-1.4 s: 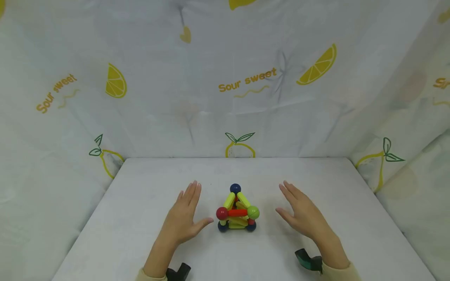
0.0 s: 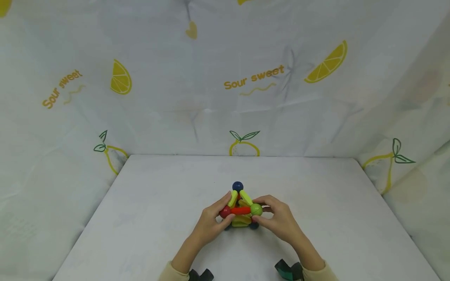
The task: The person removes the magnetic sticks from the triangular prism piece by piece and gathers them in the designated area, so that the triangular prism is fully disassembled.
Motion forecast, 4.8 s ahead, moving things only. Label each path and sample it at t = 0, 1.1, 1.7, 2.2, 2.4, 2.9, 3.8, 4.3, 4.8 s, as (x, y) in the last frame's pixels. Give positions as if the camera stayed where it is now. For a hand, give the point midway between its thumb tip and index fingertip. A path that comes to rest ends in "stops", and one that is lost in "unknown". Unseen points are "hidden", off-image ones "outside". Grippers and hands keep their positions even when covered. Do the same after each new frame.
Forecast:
green magnetic ball: (256, 209) (257, 209) (258, 209) (274, 198) (275, 197) (277, 196) (269, 180) stops
left hand: (238, 206) (243, 213) (243, 213) (240, 210) (240, 209) (238, 207) stops
right hand: (258, 211) (259, 211) (260, 210) (277, 200) (279, 198) (281, 195) (273, 179) (273, 178) (278, 177)

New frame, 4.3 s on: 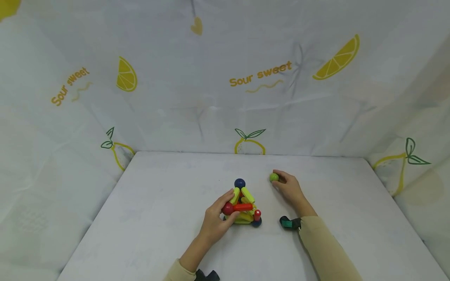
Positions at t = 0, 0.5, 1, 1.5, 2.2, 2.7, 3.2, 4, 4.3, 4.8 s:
short red magnetic stick: (243, 207) (243, 207) (243, 207) (243, 207) (244, 208) (254, 199) (275, 190) (295, 183) stops
right hand: (279, 177) (284, 177) (277, 186) (258, 208) (251, 210) (261, 202) (282, 191) (304, 182) stops

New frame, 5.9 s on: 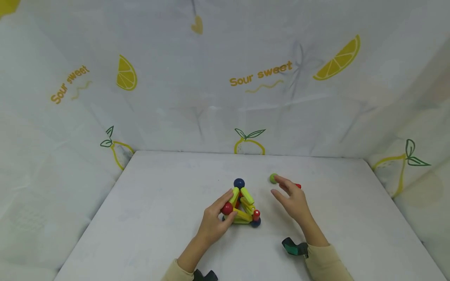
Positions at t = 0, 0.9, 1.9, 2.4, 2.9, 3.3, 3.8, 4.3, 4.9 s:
short lime magnetic stick: (247, 195) (247, 195) (253, 194) (271, 187) (293, 186) (294, 188) stops
right hand: (279, 184) (252, 198) (259, 196) (279, 188) (302, 186) (303, 188) (304, 191) (307, 190) (305, 185)

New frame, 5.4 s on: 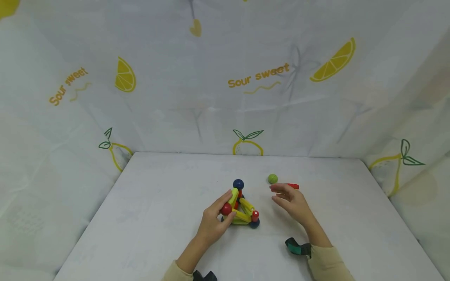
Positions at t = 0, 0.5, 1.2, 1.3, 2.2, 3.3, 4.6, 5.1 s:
short red magnetic stick: (255, 216) (255, 216) (256, 216) (256, 215) (279, 198) (291, 196) stops
right hand: (277, 193) (266, 210) (260, 215) (261, 214) (288, 196) (303, 196) (271, 201) (255, 209)

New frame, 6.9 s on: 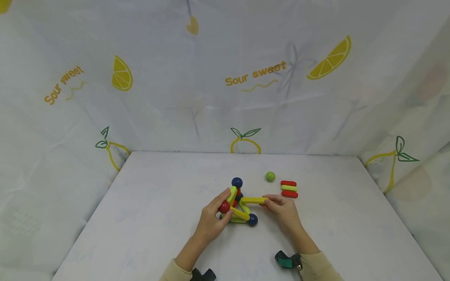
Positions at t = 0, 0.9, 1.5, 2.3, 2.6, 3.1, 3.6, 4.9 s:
long yellow magnetic stick: (255, 201) (301, 182) (319, 185) stops
magnetic stick-and-ball prism structure: (236, 208) (229, 204) stops
left hand: (237, 202) (229, 197) (224, 189) (223, 190) (223, 189) (228, 188) (230, 189) (231, 190)
right hand: (269, 200) (317, 183) (336, 184) (340, 186) (339, 181) (274, 182) (245, 185) (247, 185)

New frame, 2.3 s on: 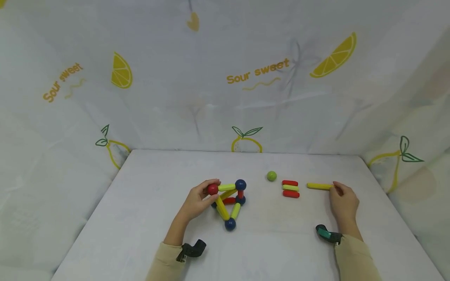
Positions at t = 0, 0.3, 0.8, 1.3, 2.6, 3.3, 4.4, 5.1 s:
dark blue magnetic ball: (240, 185) (241, 185) (243, 186) (243, 186) (244, 186) (256, 180) (256, 176) (255, 175)
right hand: (343, 186) (341, 181) (276, 182) (246, 185) (248, 185) (260, 177) (260, 174) (261, 173)

